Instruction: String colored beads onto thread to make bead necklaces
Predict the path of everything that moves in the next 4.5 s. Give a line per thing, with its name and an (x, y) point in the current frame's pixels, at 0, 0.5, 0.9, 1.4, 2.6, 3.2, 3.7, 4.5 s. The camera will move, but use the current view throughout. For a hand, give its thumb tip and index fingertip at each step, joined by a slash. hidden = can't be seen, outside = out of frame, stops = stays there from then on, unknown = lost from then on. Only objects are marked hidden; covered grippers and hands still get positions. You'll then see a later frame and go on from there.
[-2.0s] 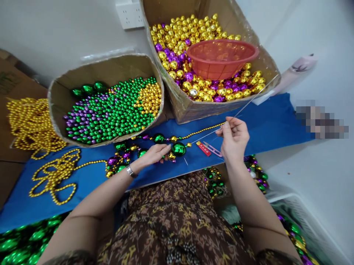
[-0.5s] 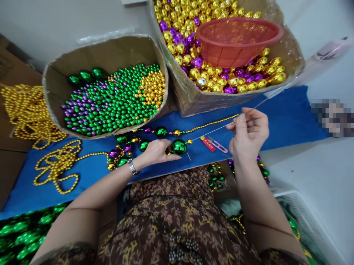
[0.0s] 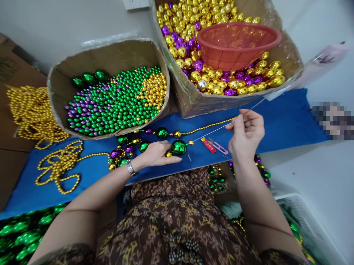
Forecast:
green, purple and gold bead necklace: (150, 140) (152, 139) (152, 139) (153, 139) (163, 144) stops
long thin beading needle: (271, 94) (271, 92) (271, 93) (275, 100) (246, 110) (265, 99) (244, 112) (217, 117)
gold bead with silvery patch: (202, 85) (202, 85) (202, 85) (202, 85) (208, 77) hidden hidden hidden
left hand: (180, 160)/(168, 155) (177, 156)/(169, 147) (176, 158)/(168, 148) (169, 152)/(171, 140) (212, 86)/(220, 72) (228, 181)/(224, 173) (221, 95)/(221, 94) (187, 90)/(187, 85)
right hand: (239, 114)/(240, 112) (236, 116)/(237, 113) (239, 116)/(241, 113) (245, 115)/(247, 113) (231, 129)/(228, 124) (243, 124)/(237, 120) (232, 132)/(228, 128) (216, 141)/(211, 136)

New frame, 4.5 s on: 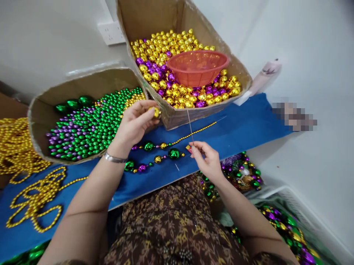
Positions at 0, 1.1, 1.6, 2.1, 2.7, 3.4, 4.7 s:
long thin beading needle: (190, 127) (207, 123) (197, 124) (171, 135) (166, 142) (162, 151) (153, 145)
large purple bead: hidden hidden (192, 82) (152, 116) (150, 126) (152, 143) (162, 153)
left hand: (157, 109)/(158, 104) (203, 105)/(205, 104) (195, 83)/(198, 76) (147, 109)/(153, 109) (147, 124)/(148, 119) (150, 142)/(152, 137) (135, 132)/(136, 130)
right hand: (193, 148)/(189, 144) (201, 143)/(197, 139) (194, 146)/(190, 142) (182, 153)/(177, 150) (177, 155)/(172, 153) (172, 158)/(166, 155) (170, 159)/(165, 157)

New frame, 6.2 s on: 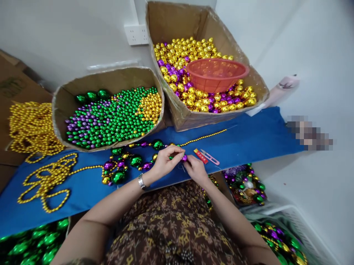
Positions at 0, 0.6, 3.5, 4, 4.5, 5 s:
green, purple and gold bead necklace: (138, 158) (138, 157) (138, 165) (152, 155) (151, 156) (147, 160)
large purple bead: (184, 158) hidden hidden (173, 153) (171, 152) (163, 157)
left hand: (184, 153)/(185, 152) (190, 156)/(191, 157) (188, 158)/(188, 154) (175, 138)/(175, 140) (170, 131)/(170, 132) (168, 138)/(169, 139)
right hand: (185, 159)/(183, 160) (194, 156)/(191, 151) unknown

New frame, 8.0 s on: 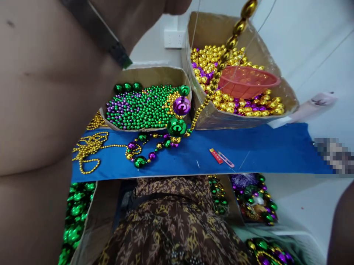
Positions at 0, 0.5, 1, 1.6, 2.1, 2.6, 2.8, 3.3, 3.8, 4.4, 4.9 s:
green, purple and gold bead necklace: (175, 143) (174, 147) (186, 154) (180, 153) (178, 151) (176, 152) (177, 153) (180, 152) (177, 147) (181, 143) (181, 140)
large purple bead: (187, 132) (188, 139) (188, 154) (181, 152) (179, 152) (176, 151) (182, 150) (184, 146) (185, 143) (195, 139) (199, 125)

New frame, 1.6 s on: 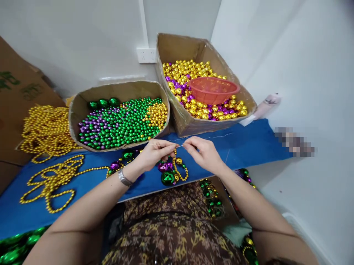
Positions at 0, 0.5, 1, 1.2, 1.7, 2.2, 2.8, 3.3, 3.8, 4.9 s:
green, purple and gold bead necklace: (163, 168) (161, 166) (160, 168) (161, 169) (163, 167) (161, 161) (162, 158) (161, 156) (154, 142) (162, 164)
large purple bead: (165, 167) (162, 167) (160, 166) (166, 165) (167, 160) (168, 156) (176, 152) (177, 138) (150, 83) (168, 131)
small green bead: hidden hidden hidden hidden hidden hidden hidden (177, 132) (152, 62) (174, 134)
left hand: (178, 146)/(179, 148) (173, 150)/(184, 143) (173, 149)/(176, 143) (174, 151)/(177, 145) (174, 152)/(183, 148) (158, 150)/(158, 154) (159, 143)/(157, 149) (167, 118)/(167, 124) (107, 9)/(117, 30) (161, 128)/(160, 134)
right hand: (183, 147)/(182, 151) (177, 146)/(170, 147) (179, 153)/(178, 154) (180, 158)/(176, 156) (173, 156)/(166, 158) (182, 150)/(182, 154) (192, 136)/(194, 142) (181, 134)/(184, 137) (203, 7)/(200, 64) (182, 133)/(182, 139)

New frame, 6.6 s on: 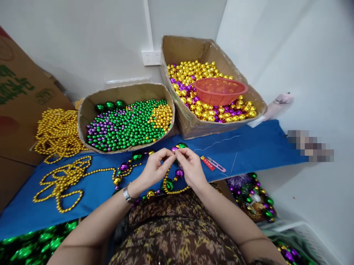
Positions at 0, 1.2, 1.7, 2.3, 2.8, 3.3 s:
large purple bead: (175, 149) (173, 152) (174, 150) (165, 147) (171, 147) (168, 151)
left hand: (176, 156)/(175, 160) (165, 154)/(169, 159) (173, 159)/(179, 153) (147, 142)/(148, 150) (145, 140)/(145, 148) (167, 144)/(173, 145)
right hand: (176, 151)/(175, 152) (175, 150)/(173, 151) (175, 152)/(175, 157) (193, 148)/(191, 151) (212, 136)/(209, 147) (198, 134)/(193, 140)

